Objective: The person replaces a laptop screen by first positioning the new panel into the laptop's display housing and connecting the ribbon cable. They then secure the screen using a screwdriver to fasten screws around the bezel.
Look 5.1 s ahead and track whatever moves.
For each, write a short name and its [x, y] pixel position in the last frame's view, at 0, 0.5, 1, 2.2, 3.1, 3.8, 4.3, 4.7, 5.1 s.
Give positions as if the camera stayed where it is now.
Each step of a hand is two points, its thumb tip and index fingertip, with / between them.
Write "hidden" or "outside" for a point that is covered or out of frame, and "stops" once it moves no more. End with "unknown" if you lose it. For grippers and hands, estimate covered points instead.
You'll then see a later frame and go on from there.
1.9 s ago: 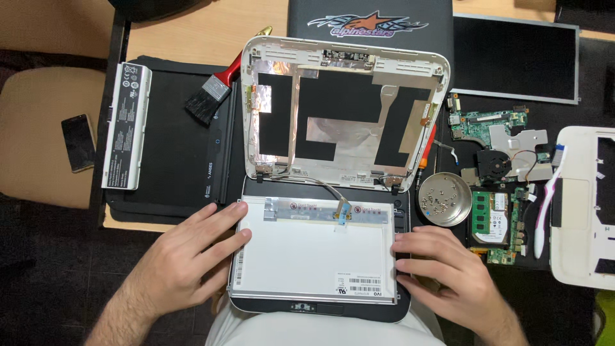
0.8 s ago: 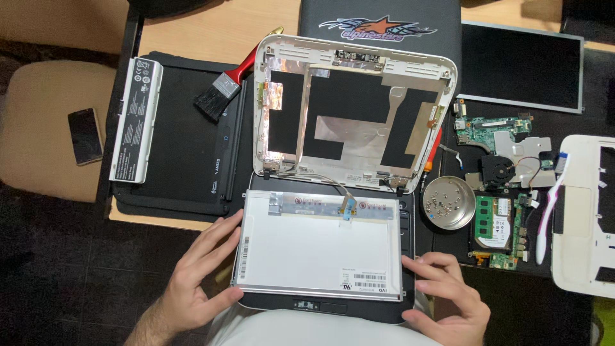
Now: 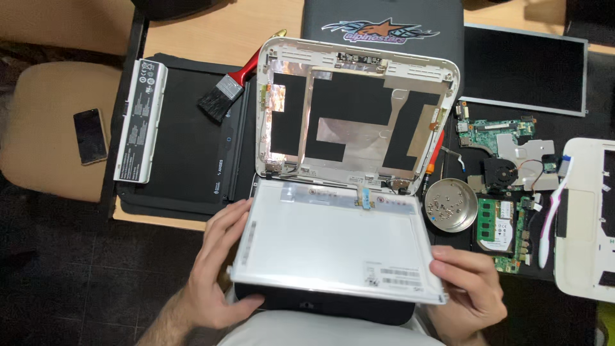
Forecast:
LCD screen panel with silver frame: [336, 240] [357, 167] [356, 136] [350, 118] [332, 113] [333, 211] [333, 210] [332, 200] [331, 200]
white netbook with black keyboard: [341, 183] [341, 183] [341, 183] [335, 188] [336, 195] [328, 274] [329, 274] [329, 265] [330, 262]
left hand: [264, 294]/[245, 216] [269, 208]/[240, 144] [266, 188]/[259, 131] [265, 159]/[249, 118] [254, 164]/[247, 128] [254, 245]/[262, 214] [259, 245]/[274, 240] [259, 237]/[268, 248] [258, 237]/[260, 255]
right hand: [428, 263]/[435, 264] [453, 190]/[464, 184] [453, 145]/[465, 149] [417, 151]/[450, 104] [416, 279]/[411, 269] [422, 329]/[457, 339] [413, 331]/outside [430, 336]/[416, 319] [429, 326]/[419, 307]

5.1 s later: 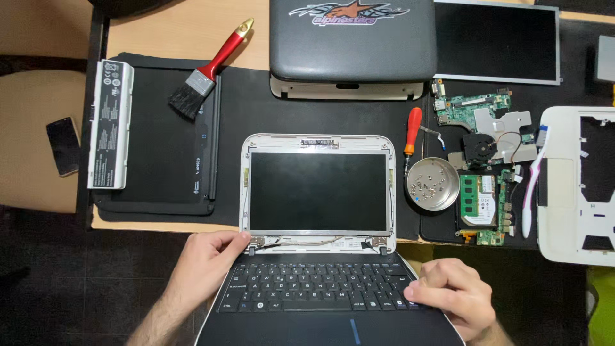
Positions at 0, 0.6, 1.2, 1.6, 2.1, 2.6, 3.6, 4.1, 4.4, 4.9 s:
LCD screen panel with silver frame: [318, 191] [324, 185] [325, 182] [321, 184] [322, 184] [326, 184] stops
orange-handled screwdriver: [410, 140] [410, 140] [410, 140] [410, 140] [410, 140] [410, 140] [513, 168] [468, 184] [500, 185] [469, 183]
left hand: [248, 234]/[252, 251] [287, 232]/[282, 160] [286, 228]/[286, 146] [283, 230]/[287, 149] [280, 229]/[286, 150] [281, 229]/[287, 149] [316, 221]/[295, 140] [312, 234]/[297, 140] [314, 233]/[299, 140] [315, 233]/[305, 143]
right hand: [418, 306]/[408, 288] [363, 231]/[364, 184] [353, 229]/[345, 184] [351, 232]/[348, 165] [386, 172]/[386, 147] [423, 215]/[417, 149] [501, 177]/[496, 154] [429, 212]/[463, 179] [490, 183]/[471, 172] [446, 179]/[457, 178]

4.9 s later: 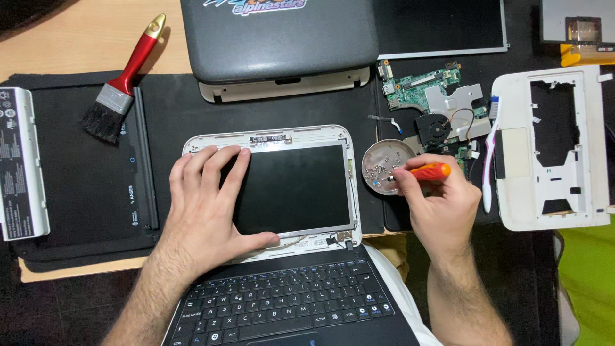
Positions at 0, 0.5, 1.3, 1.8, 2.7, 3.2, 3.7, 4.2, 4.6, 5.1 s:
LCD screen panel with silver frame: [281, 190] [280, 191] [264, 190] stops
orange-handled screwdriver: [421, 173] [416, 172] [209, 209] [166, 211] [172, 209] [171, 213] [168, 224] [153, 251] [139, 276] [143, 274]
left hand: [275, 244]/[246, 152] [276, 243]/[245, 152] [178, 245]/[172, 228] [205, 251]/[199, 229] [201, 246]/[198, 230] [197, 244]/[195, 226] [198, 246]/[196, 225] [203, 258]/[197, 226] stops
right hand: [401, 168]/[412, 165] [396, 166]/[407, 166] [222, 226]/[220, 194] [194, 220]/[189, 188] [194, 223]/[193, 192] [192, 224]/[181, 189] [190, 232]/[185, 205] [170, 271]/[176, 272] [179, 275]/[145, 286] [179, 269]/[152, 276]

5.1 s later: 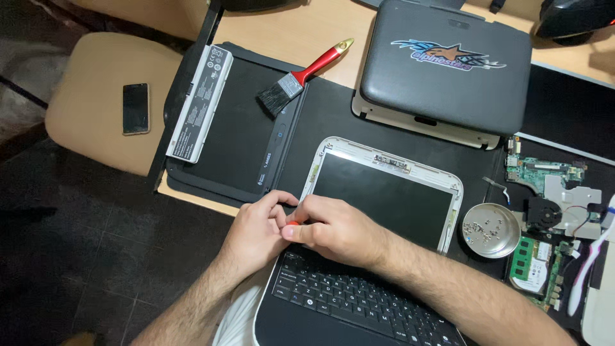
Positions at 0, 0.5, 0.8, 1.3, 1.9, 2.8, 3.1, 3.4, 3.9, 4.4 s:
left hand: [292, 234]/[296, 206] [296, 229]/[295, 210] [294, 227]/[295, 208] [293, 226]/[295, 208] [294, 227]/[295, 211] [294, 222]/[294, 209] [293, 222]/[293, 205] [298, 216]/[295, 206] [294, 223]/[294, 205] [296, 224]/[293, 209]
right hand: [295, 233]/[280, 229] [295, 222]/[279, 211] [294, 220]/[284, 206] [284, 226]/[270, 221] [288, 225]/[274, 213] [297, 222]/[284, 214] [291, 224]/[274, 220] [296, 223]/[285, 218] [298, 222]/[288, 212] [291, 228]/[280, 219]

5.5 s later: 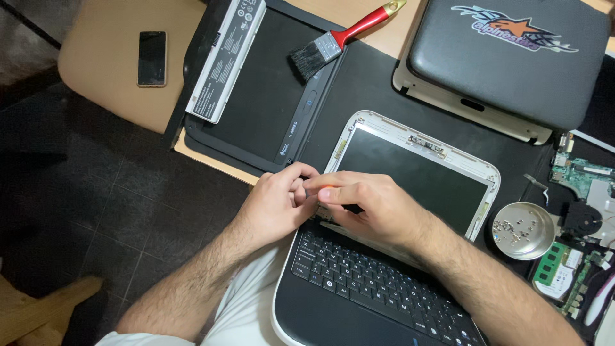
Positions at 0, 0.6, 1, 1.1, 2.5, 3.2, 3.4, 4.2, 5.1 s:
right hand: [321, 201]/[314, 192] [319, 201]/[307, 196] [319, 202]/[309, 190] [324, 200]/[316, 188] [341, 200]/[322, 204] [344, 203]/[330, 206] [357, 198]/[342, 202] [329, 208]/[332, 207] [318, 212]/[322, 204]

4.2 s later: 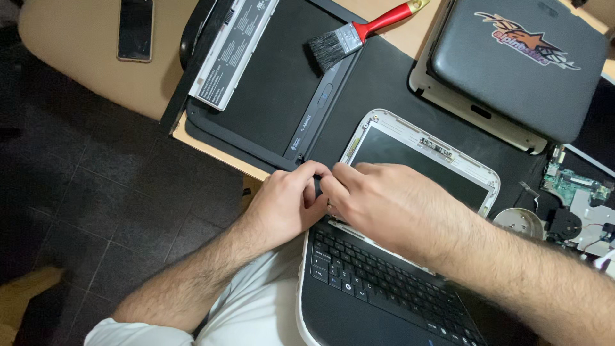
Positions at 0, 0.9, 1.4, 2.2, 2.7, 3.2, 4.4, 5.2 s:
right hand: [345, 204]/[347, 203] [333, 208]/[339, 200] [361, 198]/[328, 200] [351, 199]/[347, 188] [359, 195]/[359, 195] [355, 191]/[351, 184] [347, 195]/[344, 191] [355, 205]/[345, 194]

